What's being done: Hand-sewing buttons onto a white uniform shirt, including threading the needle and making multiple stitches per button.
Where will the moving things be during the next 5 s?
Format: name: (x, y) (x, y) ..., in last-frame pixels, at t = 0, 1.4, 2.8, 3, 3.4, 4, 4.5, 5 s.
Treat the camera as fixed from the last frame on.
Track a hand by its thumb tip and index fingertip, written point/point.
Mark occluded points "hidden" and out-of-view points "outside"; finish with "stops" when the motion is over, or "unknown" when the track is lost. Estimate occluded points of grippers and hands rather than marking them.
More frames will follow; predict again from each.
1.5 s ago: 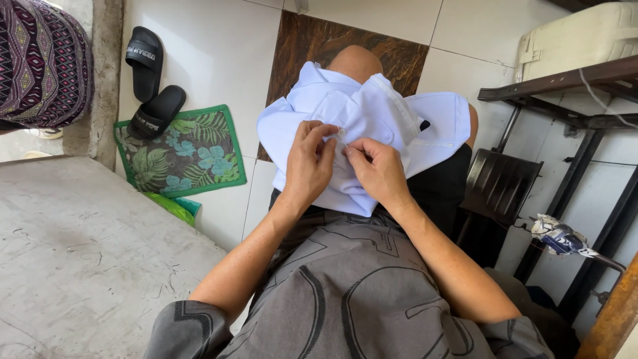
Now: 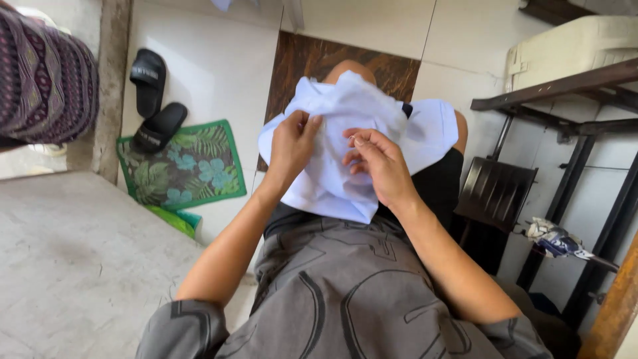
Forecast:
white uniform shirt: (344, 135) (344, 137) (325, 143) (329, 143) (326, 147) (327, 142) stops
sewing needle with white thread: (353, 138) (330, 150) hidden hidden hidden (339, 153) (338, 145) (324, 160)
left hand: (315, 119)/(309, 125) (323, 157)/(328, 132) (359, 166)/(344, 172) (330, 138)/(325, 150) (324, 134)/(322, 142) (325, 180)/(332, 178) (327, 182)/(329, 172) (318, 178)/(324, 153)
right hand: (358, 139)/(353, 144) (334, 148)/(329, 153) (374, 113)/(373, 119) (363, 122)/(363, 136) (368, 111)/(366, 117) (344, 152)/(339, 156) (344, 146)/(337, 149) (330, 161)/(326, 162)

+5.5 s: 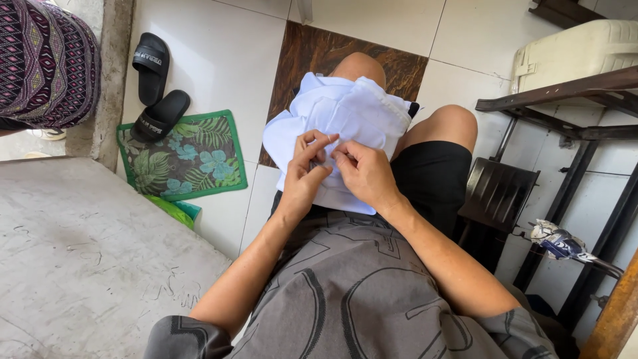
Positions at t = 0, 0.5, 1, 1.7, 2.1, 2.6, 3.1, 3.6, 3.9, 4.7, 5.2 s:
white uniform shirt: (337, 130) (335, 130) (340, 131) (339, 135) (334, 136) (337, 147) (349, 146) (346, 134) (344, 151) (340, 142) (347, 143)
sewing needle with white thread: (331, 155) (337, 150) (351, 159) (393, 126) (389, 146) (382, 178) (373, 172) (366, 167) (362, 165) (347, 155) hidden
left hand: (325, 171)/(335, 143) (331, 158)/(333, 129) (340, 144)/(339, 143) (362, 154)/(353, 159) (357, 163)/(345, 169) (358, 167)/(349, 177) (365, 178)/(353, 182) (351, 159)/(342, 162) (339, 157)/(342, 142) (327, 148)/(324, 143) (354, 159)/(354, 159)
right hand: (338, 154)/(334, 155) (341, 154)/(335, 157) (358, 161)/(353, 165) (401, 129)/(392, 134) (397, 123)/(394, 132) (400, 164)/(390, 169) (383, 178)/(381, 185) (441, 140)/(440, 144) (365, 166)/(365, 162) (345, 160)/(351, 157) (369, 157)/(373, 159)

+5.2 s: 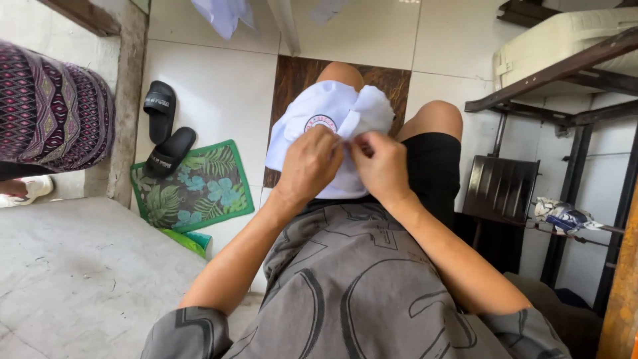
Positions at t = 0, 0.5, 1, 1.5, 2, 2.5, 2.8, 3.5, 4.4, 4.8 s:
white uniform shirt: (329, 128) (334, 125) (332, 127) (327, 129) (328, 130) (331, 131) (335, 131) (337, 131) (337, 130) (350, 138)
left hand: (337, 141)/(337, 141) (347, 144)/(348, 141) (348, 143)/(349, 142) (345, 148)/(346, 143) (347, 146)/(346, 142) (348, 146)/(348, 145) (350, 148)/(349, 148) (350, 151)/(348, 146) (353, 146)/(342, 143) (342, 157)/(353, 152)
right hand: (352, 139)/(355, 141) (353, 144)/(356, 146) (357, 151)/(359, 152) (356, 153)/(356, 154) (353, 149)/(355, 153) (351, 150)/(355, 146) (354, 154)/(354, 149) (350, 155)/(355, 150) (372, 141)/(374, 149) (402, 152)/(405, 163)

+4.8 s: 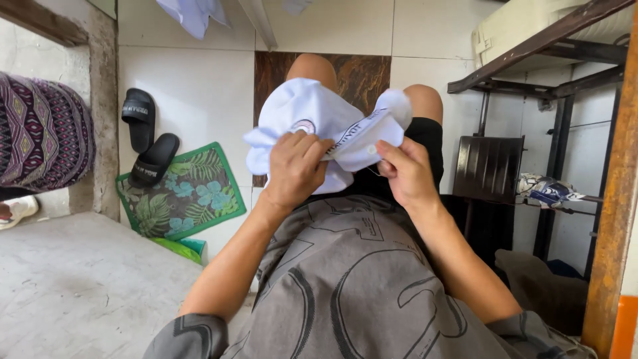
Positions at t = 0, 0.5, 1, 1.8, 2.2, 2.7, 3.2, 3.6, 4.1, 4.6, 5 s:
white uniform shirt: (324, 132) (323, 147) (311, 150) outside outside (386, 5) (333, 43) (351, 66) (348, 138) (343, 142) (360, 145)
sewing needle with white thread: hidden hidden (432, 143) hidden hidden hidden hidden hidden hidden (371, 187) (480, 170)
left hand: (318, 151)/(328, 145) (307, 111)/(293, 87) (389, 111)/(375, 120) outside unknown
right hand: (378, 141)/(382, 152) (387, 189)/(393, 199) (423, 136)/(422, 125) outside outside unknown

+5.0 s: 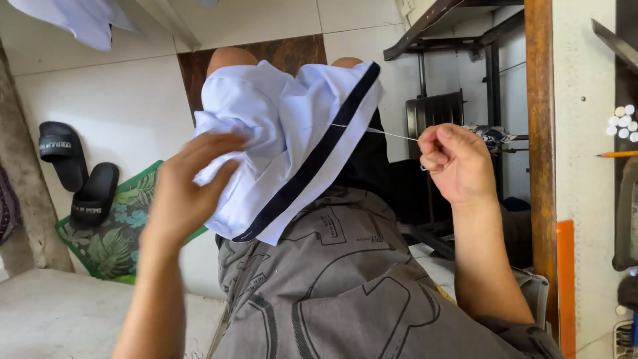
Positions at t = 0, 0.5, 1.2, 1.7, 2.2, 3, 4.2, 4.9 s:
white uniform shirt: (289, 140) (273, 137) stops
sewing needle with white thread: (411, 139) (393, 158) (341, 138) (382, 103) (357, 137) (356, 127) (343, 147) (359, 145)
left hand: (242, 162)/(251, 149) (349, 140)/(355, 145) (346, 161)/(341, 167) (348, 316)/(410, 266) (353, 147)/(357, 131) (332, 162)/(333, 159) (332, 146)/(320, 156) (339, 160)/(320, 161)
right hand: (440, 132)/(425, 135) (407, 173)/(402, 166) (345, 115)/(320, 123) (386, 109)/(383, 108) (374, 144)/(364, 144) (369, 121)/(362, 124) (354, 140)/(345, 147) (370, 140)/(364, 148)

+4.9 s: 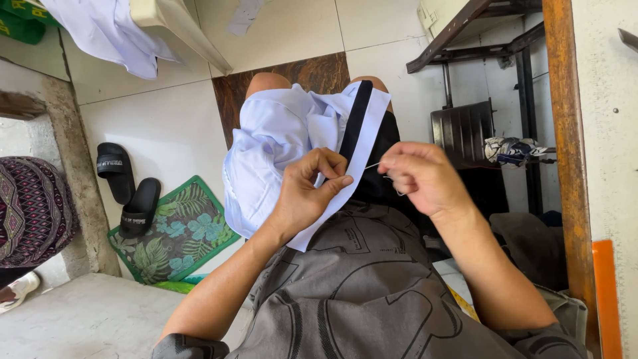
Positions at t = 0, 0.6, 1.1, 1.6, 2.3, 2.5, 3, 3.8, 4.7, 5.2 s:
white uniform shirt: (297, 152) (297, 152) (295, 157) (289, 110) (294, 187) (289, 187) (281, 183) (281, 176) (281, 184) (275, 189)
sewing needle with white thread: (374, 165) (514, 129) hidden hidden hidden hidden (250, 159) (249, 160) (405, 110) (339, 166)
left hand: (354, 179)/(336, 181) (329, 93)/(314, 92) (368, 96)/(372, 99) outside (227, 164)/(222, 159) (226, 154)/(224, 149) (230, 147)/(225, 138) (230, 173)/(239, 168) (288, 213)/(288, 211) (297, 248)/(298, 249)
right hand: (385, 159)/(380, 167) (543, 141)/(545, 134) (485, 104)/(486, 104) (392, 121)/(396, 121) (273, 185)/(266, 187) (244, 168)/(239, 165) (252, 160)/(251, 158) (255, 162)/(252, 162) (446, 44)/(440, 49) (354, 157)/(350, 164)

